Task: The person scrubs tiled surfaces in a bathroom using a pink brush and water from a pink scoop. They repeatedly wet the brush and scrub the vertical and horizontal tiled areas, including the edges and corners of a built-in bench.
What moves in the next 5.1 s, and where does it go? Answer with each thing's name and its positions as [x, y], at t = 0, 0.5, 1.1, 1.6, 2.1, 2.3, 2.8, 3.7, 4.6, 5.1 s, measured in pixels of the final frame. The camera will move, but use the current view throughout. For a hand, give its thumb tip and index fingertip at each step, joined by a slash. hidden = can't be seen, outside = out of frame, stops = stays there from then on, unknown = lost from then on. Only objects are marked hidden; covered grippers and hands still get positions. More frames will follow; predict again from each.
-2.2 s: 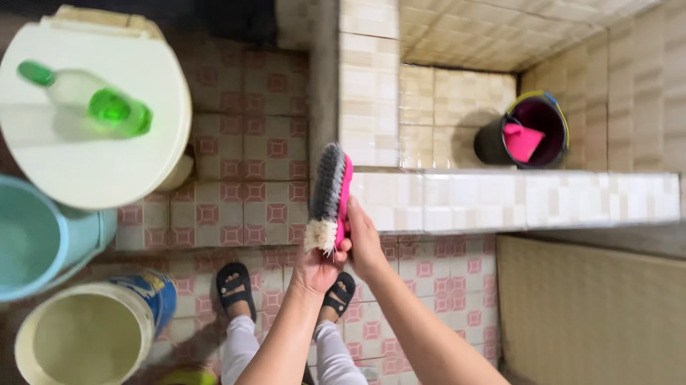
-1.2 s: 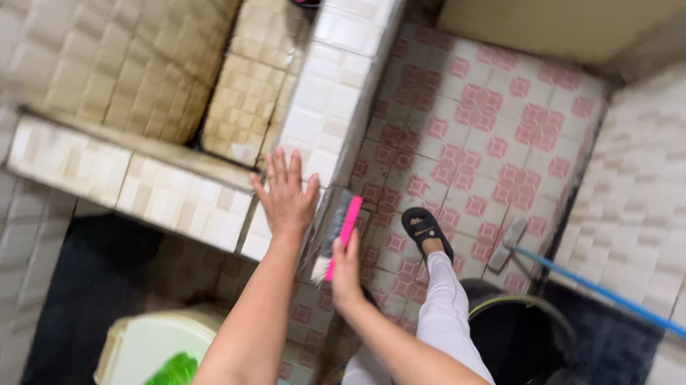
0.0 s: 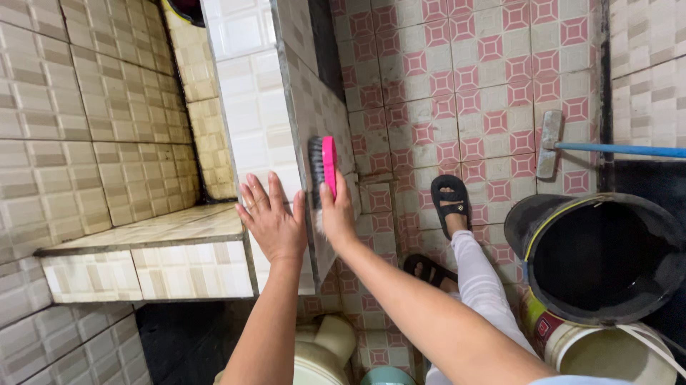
pink scrub brush: [324, 171] [322, 189] [316, 169] [318, 159] [329, 172] [314, 112] [316, 99] [343, 165] [375, 114] [373, 113]
left hand: [301, 194]/[269, 175] [303, 194]/[264, 173] [300, 194]/[261, 176] [301, 196]/[263, 179] [305, 196]/[268, 177] [304, 197]/[270, 177] [300, 198]/[269, 179] [315, 204]/[286, 188] [337, 134]/[321, 114] [336, 134]/[317, 113]
right hand: [326, 190]/[335, 176] [323, 210]/[331, 193] [318, 191]/[325, 176] [320, 172]/[328, 157] [326, 177]/[334, 161] [314, 133]/[318, 123] [315, 116]/[323, 103] [338, 181]/[350, 164] [370, 121]/[379, 114] [369, 118]/[378, 111]

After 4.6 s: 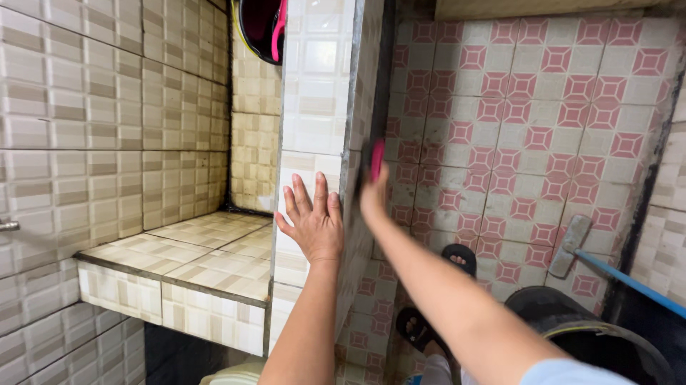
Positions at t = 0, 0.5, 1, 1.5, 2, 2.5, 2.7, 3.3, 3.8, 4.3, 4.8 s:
pink scrub brush: [374, 161] [372, 160] [372, 180] [379, 166] [388, 147] [409, 97] [412, 107] [406, 52] outside outside outside
left hand: [333, 194]/[319, 173] [332, 194]/[315, 172] [336, 195]/[319, 174] [344, 198]/[326, 177] [353, 200]/[333, 178] [372, 217]/[350, 195] [381, 219]/[359, 197] [375, 226]/[355, 203] [384, 227]/[367, 201] [401, 215]/[382, 190] [377, 5]/outside
right hand: [369, 169]/[378, 160] [368, 165]/[378, 157] [368, 183]/[379, 170] [376, 168]/[387, 155] [383, 156]/[392, 145] [404, 112]/[414, 98] [410, 117]/[417, 102] [407, 80]/[407, 44] outside outside outside

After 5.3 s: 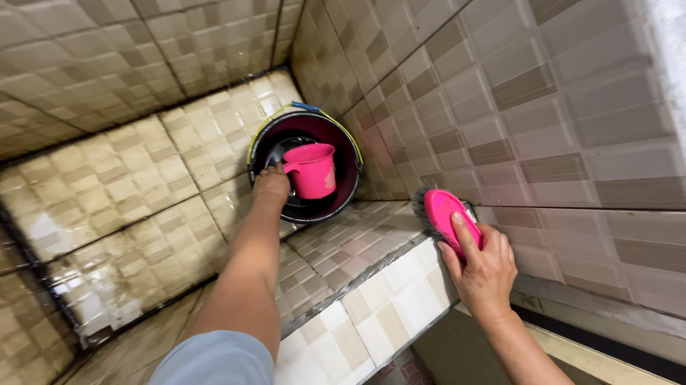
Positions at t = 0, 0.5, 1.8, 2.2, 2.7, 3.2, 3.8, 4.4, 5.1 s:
pink scrub brush: [448, 219] [451, 229] [428, 220] [442, 230] [436, 204] [435, 223] [353, 252] [234, 323] outside
pink water scoop: [310, 170] [291, 173] [279, 233] [281, 251] [293, 273] [294, 277] [255, 294] [183, 317] [81, 365]
left hand: [280, 176]/[277, 164] [278, 185]/[273, 172] outside outside outside outside outside outside outside
right hand: [442, 246]/[456, 214] [443, 256]/[458, 224] [411, 247]/[434, 216] [427, 260]/[445, 225] [422, 235]/[440, 198] [419, 253]/[440, 216] [355, 279]/[353, 250] [262, 340]/[231, 320] outside

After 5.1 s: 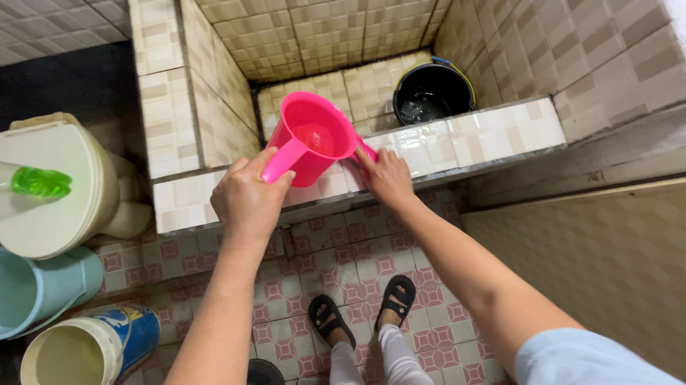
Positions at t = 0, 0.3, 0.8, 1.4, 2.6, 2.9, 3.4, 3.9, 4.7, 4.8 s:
pink scrub brush: [366, 151] [366, 130] [348, 135] [316, 133] [201, 140] [217, 163] [192, 173] [248, 155] [254, 152] [265, 151]
pink water scoop: [310, 138] [257, 161] [199, 183] [145, 196] [87, 196] [82, 199] [71, 210] [124, 179] [159, 180] [155, 185]
left hand: [291, 176]/[274, 148] [242, 197]/[222, 170] [192, 220]/[168, 196] [143, 233]/[115, 215] [105, 233]/[71, 219] [105, 234]/[71, 220] [108, 239]/[76, 219] [126, 211]/[98, 194] [165, 224]/[141, 200] [169, 234]/[149, 209]
right hand: [366, 172]/[359, 144] [365, 154]/[364, 125] [349, 158]/[344, 129] [318, 155]/[312, 127] [222, 157]/[197, 137] [238, 181]/[217, 162] [203, 194]/[188, 177] [263, 169]/[241, 160] [264, 175]/[248, 153] [237, 184]/[232, 166]

